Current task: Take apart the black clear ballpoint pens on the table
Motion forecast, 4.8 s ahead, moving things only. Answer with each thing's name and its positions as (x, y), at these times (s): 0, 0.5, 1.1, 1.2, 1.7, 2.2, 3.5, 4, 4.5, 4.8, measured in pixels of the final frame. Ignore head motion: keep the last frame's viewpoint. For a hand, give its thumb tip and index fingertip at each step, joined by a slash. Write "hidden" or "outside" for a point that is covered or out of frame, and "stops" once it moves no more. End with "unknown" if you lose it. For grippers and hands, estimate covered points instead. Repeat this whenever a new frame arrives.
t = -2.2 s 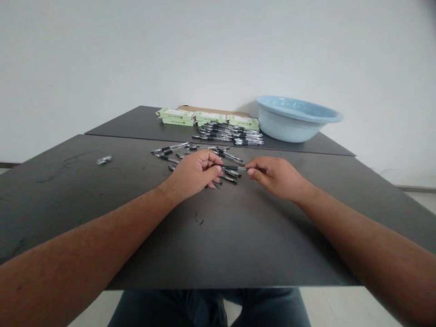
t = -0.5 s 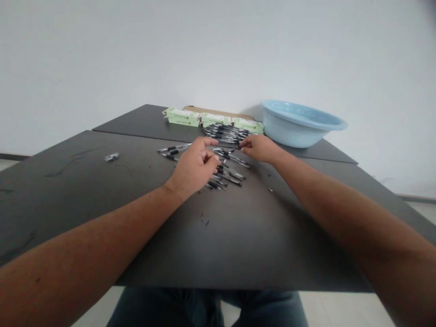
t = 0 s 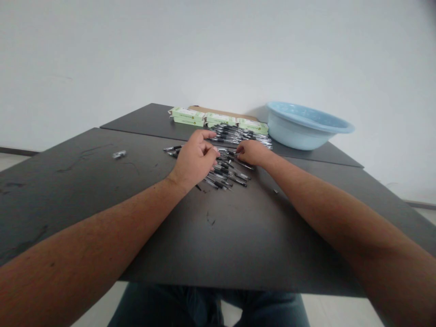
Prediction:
black clear ballpoint pen: hidden hidden (252, 186) (252, 187) (267, 179) (257, 187) stops
left hand: (215, 150)/(215, 136) (218, 153)/(220, 144) (244, 188)/(247, 186) (245, 189)/(246, 187) (233, 168)/(234, 170) (236, 180)/(240, 183) (242, 183)/(238, 184) stops
right hand: (240, 157)/(238, 154) (253, 159)/(247, 156) (257, 191)/(249, 190) (255, 192)/(248, 192) (267, 182)/(260, 181) (260, 191)/(251, 189) (260, 188)/(257, 187) stops

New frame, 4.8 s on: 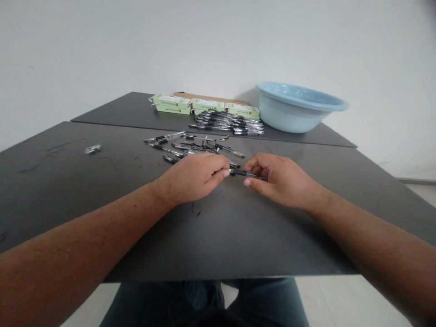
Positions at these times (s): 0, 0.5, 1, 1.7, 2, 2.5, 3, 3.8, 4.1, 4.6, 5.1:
black clear ballpoint pen: (245, 174) (243, 174) (243, 174) (242, 174) (241, 175) (242, 176) (242, 176) (242, 175) (241, 175) (252, 166) (253, 167)
left hand: (227, 172)/(225, 174) (228, 174)/(225, 175) (228, 173)/(224, 175) (228, 173)/(225, 176) (227, 172)/(224, 175) (227, 174)/(224, 176) (228, 174)/(225, 176) (228, 173)/(225, 176) (228, 173)/(224, 176) (219, 167)/(234, 165) (224, 170)/(232, 161)
right hand: (247, 179)/(247, 175) (248, 176)/(248, 183) (246, 179)/(247, 181) (245, 177)/(248, 181) (246, 178)/(247, 180) (246, 178)/(249, 184) (246, 176)/(249, 185) (246, 177)/(249, 185) (245, 179)/(246, 183) (252, 171)/(253, 176) (257, 170)/(258, 174)

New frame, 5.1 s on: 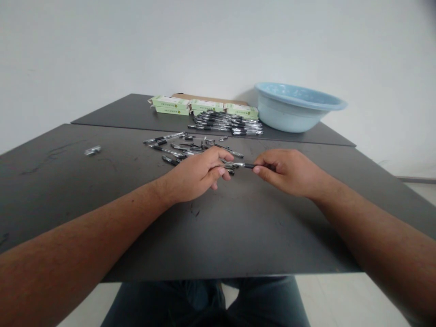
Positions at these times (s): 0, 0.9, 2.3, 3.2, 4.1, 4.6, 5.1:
black clear ballpoint pen: (251, 166) (241, 174) (232, 169) (231, 166) (232, 165) (245, 134) (217, 113)
left hand: (223, 170)/(230, 161) (228, 172)/(240, 162) (227, 170)/(228, 168) (226, 165)/(226, 165) (225, 166)/(225, 164) (218, 159)/(217, 151) (218, 165)/(220, 160)
right hand: (255, 170)/(256, 173) (245, 177)/(244, 180) (246, 174)/(246, 179) (250, 172)/(245, 172) (250, 165)/(247, 167) (257, 139)/(251, 140) (227, 116)/(226, 114)

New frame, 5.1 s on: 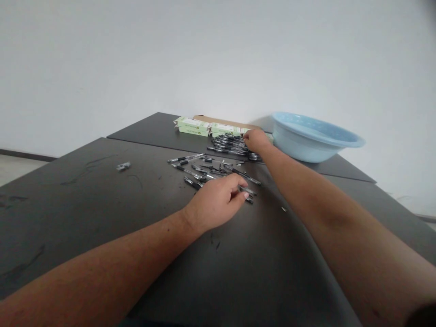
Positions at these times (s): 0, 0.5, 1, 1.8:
left hand: (244, 194)/(246, 189) (255, 216)/(253, 216) (255, 214)/(253, 215) (251, 201)/(256, 189)
right hand: (245, 141)/(245, 138) (244, 148)/(241, 147) (246, 175)/(241, 173) (279, 208)/(266, 205)

